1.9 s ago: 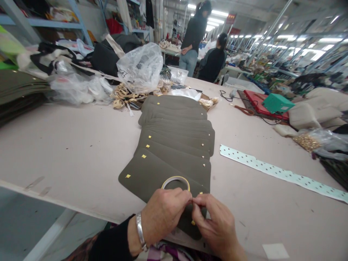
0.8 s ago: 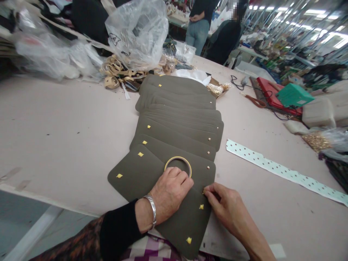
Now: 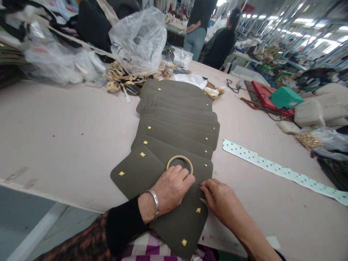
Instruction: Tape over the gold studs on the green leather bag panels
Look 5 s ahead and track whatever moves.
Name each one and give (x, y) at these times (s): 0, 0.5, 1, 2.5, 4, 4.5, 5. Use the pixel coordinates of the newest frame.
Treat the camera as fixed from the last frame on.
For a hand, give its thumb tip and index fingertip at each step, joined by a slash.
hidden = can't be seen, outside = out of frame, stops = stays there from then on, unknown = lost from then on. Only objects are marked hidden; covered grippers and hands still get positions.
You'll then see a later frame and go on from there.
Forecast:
roll of yellow tape: (180, 168) (188, 179) (189, 177) (180, 168) (181, 178) (179, 167) (179, 166)
left hand: (187, 183)/(188, 185) (198, 186)/(206, 185) (198, 195)/(209, 182) (189, 184)/(190, 186) (192, 189)/(193, 194) (189, 180)/(189, 183) (189, 181)/(189, 183)
right hand: (204, 187)/(202, 193) (215, 189)/(208, 184) (207, 196)/(199, 195) (211, 184)/(206, 181) (205, 192)/(198, 194) (203, 170)/(202, 174) (206, 168)/(205, 162)

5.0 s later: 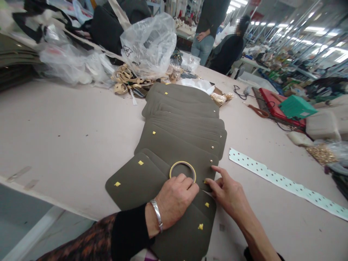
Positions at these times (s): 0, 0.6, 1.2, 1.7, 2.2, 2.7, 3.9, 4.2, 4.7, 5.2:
roll of yellow tape: (183, 175) (180, 171) (190, 178) (188, 180) (190, 169) (188, 168) (187, 175) (189, 176) (186, 174) (186, 166)
left hand: (193, 192)/(193, 194) (189, 183)/(191, 187) (200, 191)/(209, 171) (198, 194)/(200, 197) (201, 185)/(199, 187) (198, 185)/(196, 187) (200, 184)/(209, 165) (201, 189)/(207, 173) (199, 184)/(199, 188) (197, 181)/(196, 183)
right hand: (211, 179)/(210, 172) (208, 179)/(205, 185) (215, 192)/(209, 185) (211, 198)/(206, 200) (213, 170)/(209, 172) (210, 167)/(208, 168) (212, 179)/(205, 175) (209, 190)/(201, 188) (207, 186)/(203, 188) (211, 168)/(209, 171)

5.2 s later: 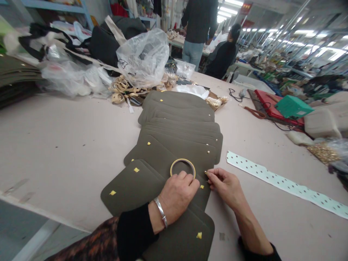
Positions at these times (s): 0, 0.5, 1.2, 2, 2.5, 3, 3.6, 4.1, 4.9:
roll of yellow tape: (183, 172) (182, 173) (182, 171) (186, 180) (188, 176) (185, 168) (184, 168) (187, 167) (183, 172)
left hand: (194, 187)/(193, 189) (193, 188)/(193, 190) (192, 185)/(195, 187) (196, 194)/(202, 183) (200, 187)/(200, 192) (196, 182)/(194, 185) (195, 181)/(194, 185) (196, 179)/(197, 182) (192, 182)/(199, 173)
right hand: (208, 173)/(207, 176) (212, 170)/(214, 165) (208, 173)/(204, 178) (205, 194)/(198, 194) (206, 180)/(205, 184) (207, 167)/(205, 168) (210, 173)/(205, 171) (209, 170)/(203, 171) (206, 185)/(201, 185)

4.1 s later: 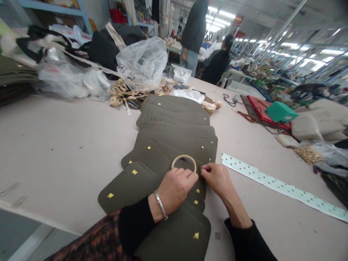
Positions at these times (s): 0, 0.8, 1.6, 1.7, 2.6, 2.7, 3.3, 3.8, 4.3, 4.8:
left hand: (192, 180)/(193, 182) (189, 182)/(196, 174) (194, 185)/(197, 172) (193, 185)/(197, 176) (194, 180)/(194, 185) (196, 181)/(196, 186) (195, 180)/(197, 182) (200, 184)/(200, 188) (194, 177)/(192, 178) (194, 178)/(192, 180)
right hand: (205, 170)/(200, 172) (202, 184)/(198, 185) (200, 186)/(196, 186) (200, 186)/(196, 186) (201, 182)/(198, 184) (203, 179)/(200, 181) (204, 181)/(205, 171) (204, 178)/(205, 178) (212, 170)/(212, 163) (203, 166)/(203, 161)

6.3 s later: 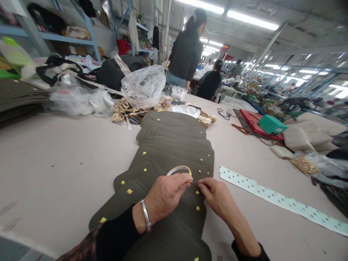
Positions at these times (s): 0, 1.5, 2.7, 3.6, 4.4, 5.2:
roll of yellow tape: (179, 176) (182, 174) (178, 171) (183, 190) (180, 174) (180, 173)
left hand: (188, 184)/(193, 182) (191, 187)/(191, 189) (187, 179)/(191, 179) (193, 198)/(194, 202) (189, 185)/(189, 188) (189, 183)/(189, 186)
right hand: (202, 186)/(197, 189) (201, 172)/(199, 173) (202, 185)/(203, 193) (203, 203)/(198, 203) (205, 187)/(204, 191) (205, 193)/(200, 194)

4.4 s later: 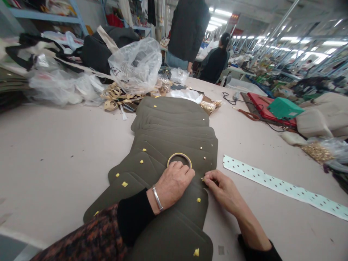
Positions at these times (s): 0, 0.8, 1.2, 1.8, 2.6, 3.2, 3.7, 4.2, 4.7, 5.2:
roll of yellow tape: (179, 165) (179, 165) (180, 163) (188, 176) (187, 168) (186, 167) (184, 167) (185, 167) (188, 171) (183, 168)
left hand: (189, 177)/(190, 179) (189, 175)/(189, 177) (190, 174)/(191, 177) (198, 188)/(205, 176) (199, 182)/(197, 185) (197, 182)/(195, 184) (194, 178)/(193, 181) (196, 175)/(200, 172) (197, 180)/(201, 176) (195, 178)/(194, 181)
right hand: (207, 178)/(206, 182) (206, 185)/(201, 186) (205, 178)/(203, 183) (205, 189)/(199, 189) (207, 170)/(206, 172) (204, 167)/(204, 167) (205, 169)/(201, 169) (207, 180)/(203, 179) (205, 182)/(200, 184) (204, 170)/(203, 173)

